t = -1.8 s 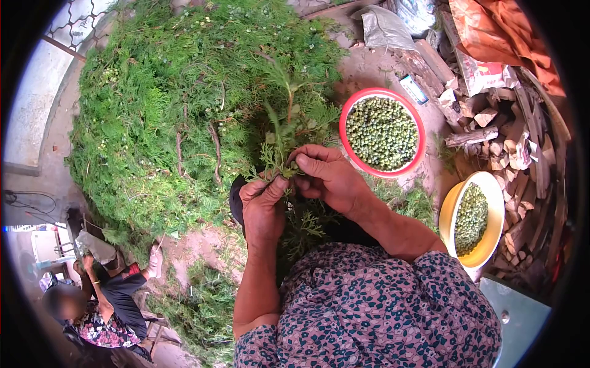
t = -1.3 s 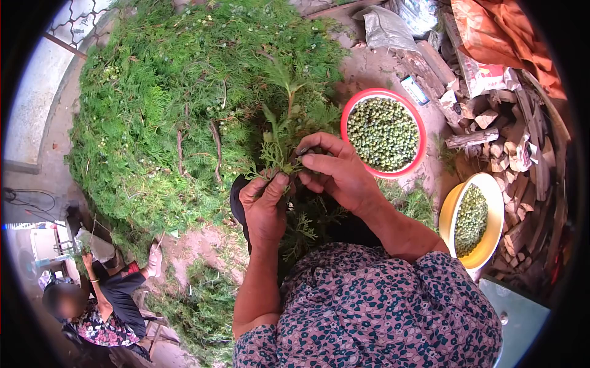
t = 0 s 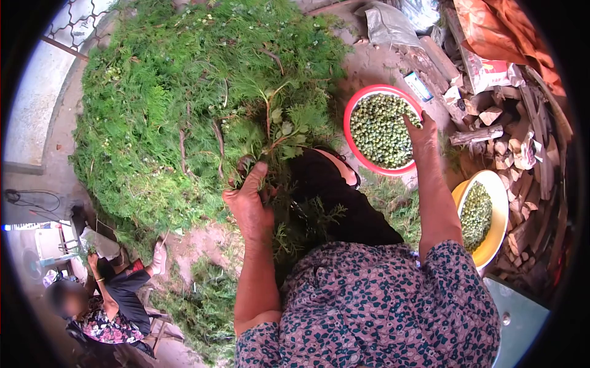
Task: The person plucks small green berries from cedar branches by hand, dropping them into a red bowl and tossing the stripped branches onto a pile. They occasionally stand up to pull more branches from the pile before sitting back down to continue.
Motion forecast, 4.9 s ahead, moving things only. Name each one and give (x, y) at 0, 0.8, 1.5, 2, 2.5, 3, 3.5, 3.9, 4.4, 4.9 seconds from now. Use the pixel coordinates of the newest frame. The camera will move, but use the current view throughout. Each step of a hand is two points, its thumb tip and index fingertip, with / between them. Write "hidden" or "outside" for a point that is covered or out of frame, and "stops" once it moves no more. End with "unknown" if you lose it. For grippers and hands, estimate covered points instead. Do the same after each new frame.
leafy green cedar branch: (278, 166) (272, 168) (274, 169) (271, 172) (275, 173) (267, 174) (270, 171) (269, 173) (271, 175) (267, 170)
left hand: (260, 163)/(251, 163) (263, 169)/(263, 164) (285, 173)/(280, 166) (235, 174)/(243, 171) (264, 178)/(256, 172) (256, 179)/(254, 175) (252, 179)/(261, 176) (248, 175)/(257, 169) (250, 177)/(251, 170) (262, 175)/(255, 165)
right hand: (407, 116)/(418, 110) (273, 163)/(269, 155) (283, 174)/(281, 152) (391, 111)/(389, 108) (325, 152)/(320, 146) (270, 177)/(272, 159) (283, 153)/(279, 154) (282, 167)/(274, 158) (280, 179)/(270, 166) (279, 168)/(273, 154)

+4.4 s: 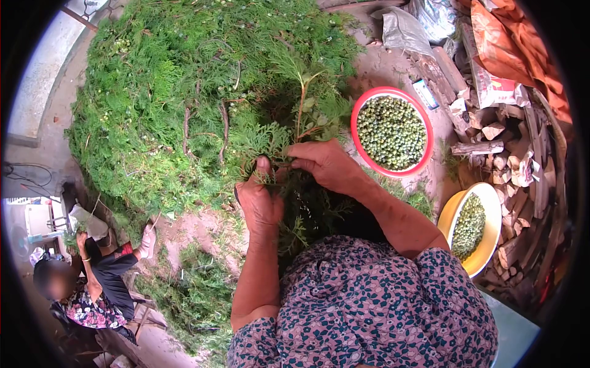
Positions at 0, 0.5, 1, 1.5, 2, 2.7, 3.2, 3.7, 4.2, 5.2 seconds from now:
leafy green cedar branch: (286, 160) (284, 153) (286, 156) (284, 160) (288, 160) (281, 155) (281, 159) (280, 164) (274, 170) (280, 170)
left hand: (263, 159)/(263, 153) (278, 158)/(270, 148) (272, 153)/(272, 152) (263, 153)/(268, 147) (276, 148)/(264, 138) (272, 146)/(267, 136) (266, 150)/(264, 146) (262, 156)/(256, 140) (253, 145)/(255, 148) (255, 141)/(262, 149)
right hand: (295, 165)/(286, 150) (297, 153)/(292, 137) (301, 160)/(297, 144) (413, 118)/(418, 103) (314, 122)/(308, 108) (280, 143)/(278, 125) (308, 111)/(298, 120) (286, 139)/(277, 133) (297, 124)/(289, 118) (304, 120)/(294, 120)

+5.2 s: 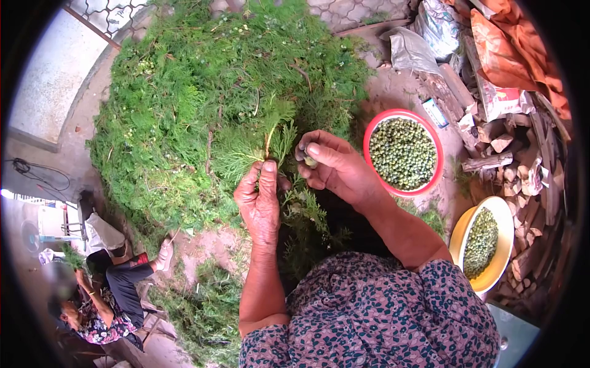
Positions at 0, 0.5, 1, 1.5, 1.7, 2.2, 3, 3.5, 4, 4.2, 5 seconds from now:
leafy green cedar branch: (293, 189) (297, 185) (296, 192) (298, 196) (301, 199) (302, 204) (305, 197) (307, 198) (304, 198) (303, 198) (299, 200)
left hand: (272, 163)/(279, 171) (284, 167)/(281, 162) (272, 166)/(270, 159) (284, 186)/(274, 168) (297, 192)/(287, 169) (303, 201)/(295, 183) (308, 196)/(307, 189) (308, 195)/(307, 191) (306, 198)/(307, 191) (302, 196)/(300, 188) (297, 196)/(296, 190)
right hand: (313, 146)/(305, 146) (284, 159)/(286, 143) (369, 128)/(362, 121) (417, 142)/(427, 138) (417, 134)/(417, 132) (311, 191)/(307, 187) (321, 172)/(319, 168) (319, 184)/(316, 180) (318, 180)/(314, 182) (329, 168)/(323, 167) (334, 160)/(328, 160)

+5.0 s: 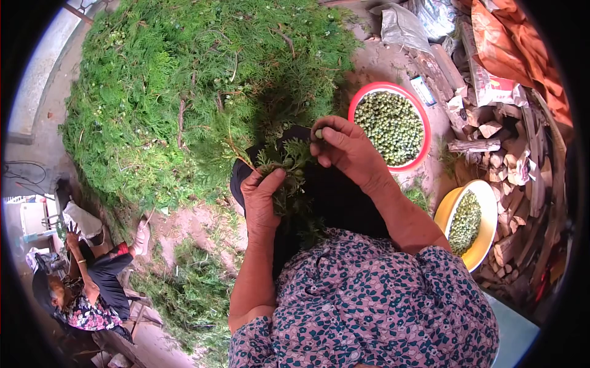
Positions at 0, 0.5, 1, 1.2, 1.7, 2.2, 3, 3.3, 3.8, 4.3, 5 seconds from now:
leafy green cedar branch: (284, 175) (286, 176) (287, 179) (286, 177) (287, 176) (280, 164) (203, 87) (197, 80) (212, 62) (217, 59) (218, 59)
left hand: (281, 170)/(280, 163) (279, 169)/(278, 163) (288, 171)/(288, 164) (286, 171)/(285, 164) (288, 174)/(285, 163) (284, 159)/(279, 148) (204, 66)/(204, 65) (192, 60)/(192, 62) (203, 50)/(203, 56) (216, 55)/(213, 51) (210, 50)/(212, 52)
right hand: (327, 129)/(319, 128) (296, 166)/(291, 156) (297, 160)/(295, 165) (335, 123)/(328, 141) (408, 121)/(416, 118) (294, 145)/(280, 131) (213, 59)/(223, 57) (217, 31)/(213, 40) (215, 46)/(215, 44) (221, 38)/(222, 46) (231, 30)/(225, 36)

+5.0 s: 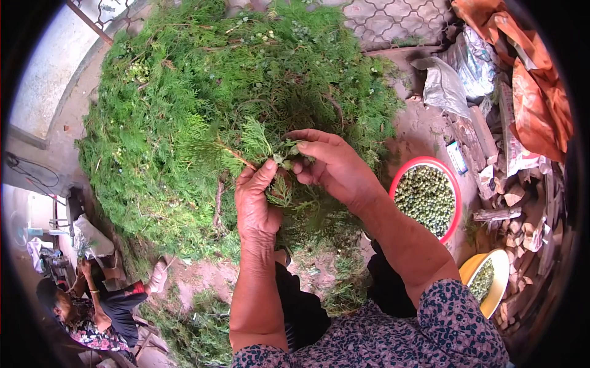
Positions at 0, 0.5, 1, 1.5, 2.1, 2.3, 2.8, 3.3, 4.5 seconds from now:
leafy green cedar branch: (281, 177) (285, 178) (288, 178) (295, 201) (286, 221) (277, 221) (270, 207) (258, 140) (322, 79)
left hand: (271, 160)/(270, 157) (277, 163)/(281, 160) (278, 159)/(280, 159) (234, 159)/(246, 167) (172, 211)/(170, 196) (164, 218)/(160, 200) (152, 195)/(152, 196) (145, 193)/(166, 159) (310, 194)/(311, 201)
right hand: (301, 138)/(290, 141) (294, 157)/(288, 150) (290, 154)/(290, 149) (385, 129)/(378, 122) (457, 198)/(455, 197) (449, 182)/(448, 177) (335, 201)/(311, 184) (325, 183)/(322, 177) (361, 121)/(348, 133)

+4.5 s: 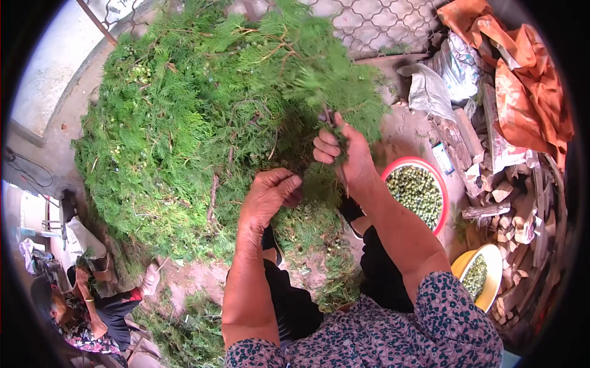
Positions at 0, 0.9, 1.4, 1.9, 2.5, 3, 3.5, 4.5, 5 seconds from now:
leafy green cedar branch: (309, 78) (296, 95) (207, 228) outside hidden hidden hidden hidden hidden
bare brown stick: hidden (255, 191) (255, 191) (255, 191) (255, 191) (255, 191) (241, 213) (214, 258) hidden
left hand: (299, 178)/(300, 185) (303, 200)/(309, 202) (212, 301)/(214, 293) outside (180, 319)/(182, 314) (179, 207)/(181, 202) (160, 217)/(164, 213) (208, 324)/(205, 317) outside
right hand: (342, 113)/(331, 123) (307, 159)/(302, 163) (310, 166)/(306, 158) (312, 157)/(309, 152) (331, 157)/(330, 163) (283, 183)/(281, 177) (252, 185)/(258, 181) (295, 195)/(292, 197) (312, 189)/(308, 191)

